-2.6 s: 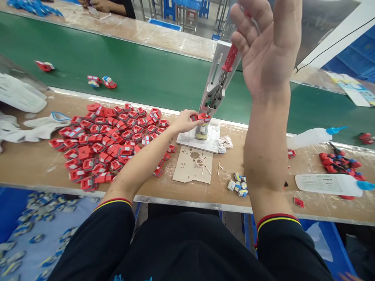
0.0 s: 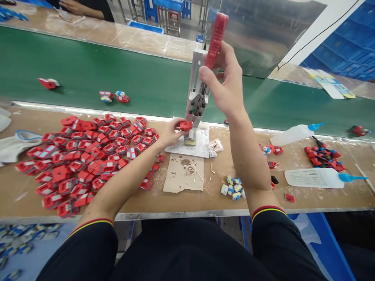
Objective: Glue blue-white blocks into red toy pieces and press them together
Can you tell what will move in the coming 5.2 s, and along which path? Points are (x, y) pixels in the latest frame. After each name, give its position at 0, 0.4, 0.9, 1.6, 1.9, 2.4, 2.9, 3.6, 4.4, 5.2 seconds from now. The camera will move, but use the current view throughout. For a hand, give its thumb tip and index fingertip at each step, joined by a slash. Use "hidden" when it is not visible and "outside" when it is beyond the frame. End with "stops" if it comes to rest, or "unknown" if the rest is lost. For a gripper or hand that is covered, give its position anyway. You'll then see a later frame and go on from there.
red toy boat with blue-white block: (185, 126) (192, 128) (192, 129) (191, 129) (192, 128) (192, 125) (168, 134) (166, 128) (185, 126) (191, 127)
red press lever: (216, 42) (210, 98) (199, 128) (194, 127) (196, 130) (214, 57) (215, 43) (216, 42) (216, 47) (201, 116)
left hand: (188, 133)/(187, 121) (192, 134)/(194, 124) (194, 135)/(195, 124) (193, 135)/(195, 128) (196, 135)/(195, 126) (196, 132)/(195, 122) (173, 142)/(177, 128) (165, 119)/(168, 122) (186, 134)/(183, 121) (194, 133)/(191, 123)
right hand: (196, 66)/(205, 40) (194, 102)/(193, 87) (203, 128)/(202, 118) (184, 137)/(188, 135) (191, 138)/(191, 129) (220, 70)/(198, 82) (202, 68)/(205, 56) (202, 67)/(203, 55) (200, 68)/(203, 57) (192, 120)/(194, 99)

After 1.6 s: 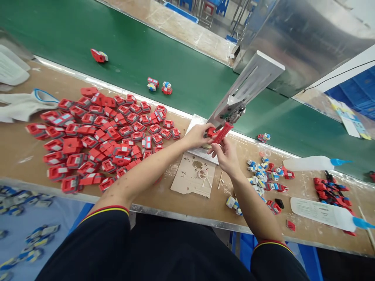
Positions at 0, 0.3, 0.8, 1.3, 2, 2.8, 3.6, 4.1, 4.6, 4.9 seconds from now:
red toy boat with blue-white block: (212, 133) (214, 132) (216, 129) (197, 135) (194, 127) (209, 128) (214, 131) stops
red press lever: (222, 133) (234, 140) (298, 69) (297, 53) (293, 52) (297, 57) (251, 128) (234, 139) (221, 133) (221, 134)
left hand: (211, 139)/(215, 132) (215, 139)/(215, 130) (216, 137)/(217, 126) (197, 144)/(202, 129) (194, 117)/(192, 120) (206, 136)/(205, 122) (213, 137)/(213, 126) (212, 137)/(214, 126) (211, 138)/(214, 128) (190, 131)/(197, 118)
right hand: (208, 140)/(209, 139) (227, 147)/(222, 135) (303, 86)/(253, 90) (270, 77)/(267, 63) (267, 75)/(262, 61) (273, 77)/(265, 63) (240, 131)/(240, 107) (231, 142)/(232, 126) (208, 139)/(208, 137) (222, 165)/(222, 157)

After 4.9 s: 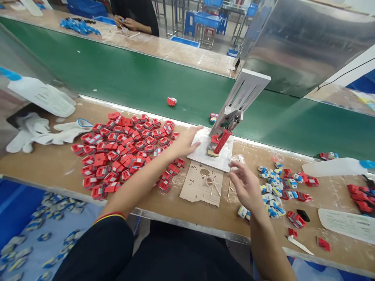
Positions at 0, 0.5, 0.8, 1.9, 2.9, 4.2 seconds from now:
red toy hull piece: (175, 137) (183, 144) (187, 139) (204, 176) (201, 171) (201, 172)
cotton swab: (216, 187) (216, 187) (216, 183) (212, 170) (220, 177) (221, 177)
left hand: (196, 141)/(202, 128) (180, 147)/(185, 148) (191, 143)/(190, 133) (210, 184)/(207, 172) (206, 177)/(204, 167) (206, 177)/(204, 169)
right hand: (227, 172)/(227, 163) (218, 189)/(218, 183) (212, 180)/(210, 182) (216, 172)/(218, 175) (224, 177)/(225, 182) (228, 179)/(230, 181)

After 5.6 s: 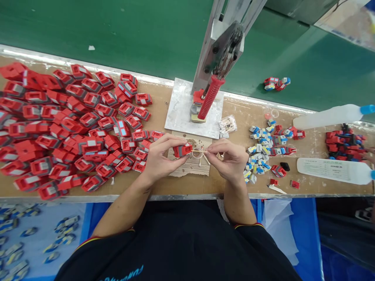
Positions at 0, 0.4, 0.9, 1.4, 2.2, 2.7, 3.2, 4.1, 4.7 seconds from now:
red toy hull piece: (183, 151) (183, 152) (184, 153) (184, 152) (183, 150) (178, 143) (182, 142) (188, 159) (183, 173)
blue-white block with yellow band: hidden hidden hidden hidden hidden hidden (241, 160) (200, 166) hidden
cotton swab: (200, 152) (200, 149) (196, 150) (196, 156) (213, 151) (205, 158) stops
left hand: (189, 153)/(189, 145) (191, 154)/(190, 145) (191, 155)/(191, 147) (192, 155)/(190, 147) (190, 156)/(188, 144) (186, 152)/(178, 136) (188, 150)/(181, 136) (187, 172)/(190, 151) (201, 184)/(202, 168)
right hand: (203, 150)/(205, 156) (204, 149)/(206, 154) (200, 150)/(201, 156) (200, 155)/(202, 162) (217, 153)/(221, 157) (271, 154)/(270, 146) (235, 161)/(233, 155) (196, 169)/(194, 159) (198, 183)/(182, 183)

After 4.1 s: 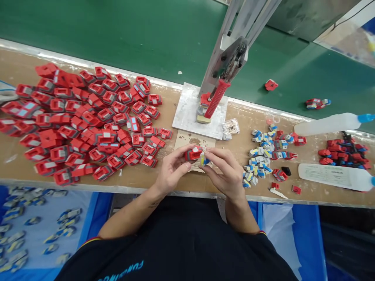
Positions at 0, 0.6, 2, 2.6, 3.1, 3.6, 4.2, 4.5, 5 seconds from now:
red toy hull piece: (193, 154) (189, 165) (198, 165) (215, 185) (215, 193) (213, 193) (237, 163) (237, 150) (239, 150)
blue-white block with yellow band: (204, 159) hidden (185, 165) (209, 172) (211, 178) (209, 178) (234, 155) (236, 145) (238, 145)
left hand: (192, 165)/(195, 146) (205, 177)/(206, 164) (179, 165)/(201, 164) (222, 195)/(206, 171) (217, 199)/(202, 183) (216, 198)/(201, 184) (208, 171)/(197, 153) (188, 114)/(186, 101) (202, 106)/(206, 97)
right hand: (201, 163)/(200, 151) (202, 175)/(188, 174) (182, 177)/(189, 147) (238, 203)/(207, 169) (241, 182)/(212, 180) (234, 179)/(210, 179) (251, 149)/(232, 152) (241, 138)/(237, 147) (210, 130)/(202, 125)

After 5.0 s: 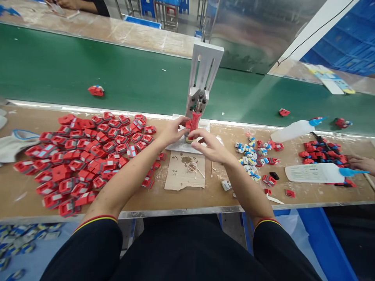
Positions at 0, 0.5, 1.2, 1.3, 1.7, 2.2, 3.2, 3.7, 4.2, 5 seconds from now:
red toy boat with blue-white block: (189, 125) (173, 123) (246, 119) (236, 116) (229, 116) (259, 122) stops
red toy hull piece: (227, 162) (228, 161) (228, 161) (228, 161) (230, 161) (183, 139) (185, 131) (184, 128) (193, 123) (192, 124)
blue-white block with yellow band: (225, 157) (227, 157) (227, 157) (227, 157) (208, 148) (179, 134) hidden hidden (192, 130) hidden
red press lever: (194, 125) (217, 40) (217, 40) (217, 40) (217, 40) (217, 40) (217, 40) (217, 40) (219, 49) (202, 122)
left hand: (189, 130)/(191, 123) (178, 120)/(177, 120) (219, 154)/(218, 146) (221, 159)/(222, 150) (228, 162)/(229, 159) (184, 146)/(181, 131) (179, 119)/(187, 129) (190, 135)/(184, 122) (194, 131)/(192, 121) (194, 132)/(193, 123)
right hand: (191, 147)/(188, 144) (225, 47)/(208, 36) (235, 126)/(238, 116) (232, 121)/(232, 116) (231, 118)/(229, 108) (224, 99)/(226, 83) (183, 138)/(188, 136) (205, 116)/(204, 113) (195, 82)/(200, 60) (197, 111)/(189, 106)

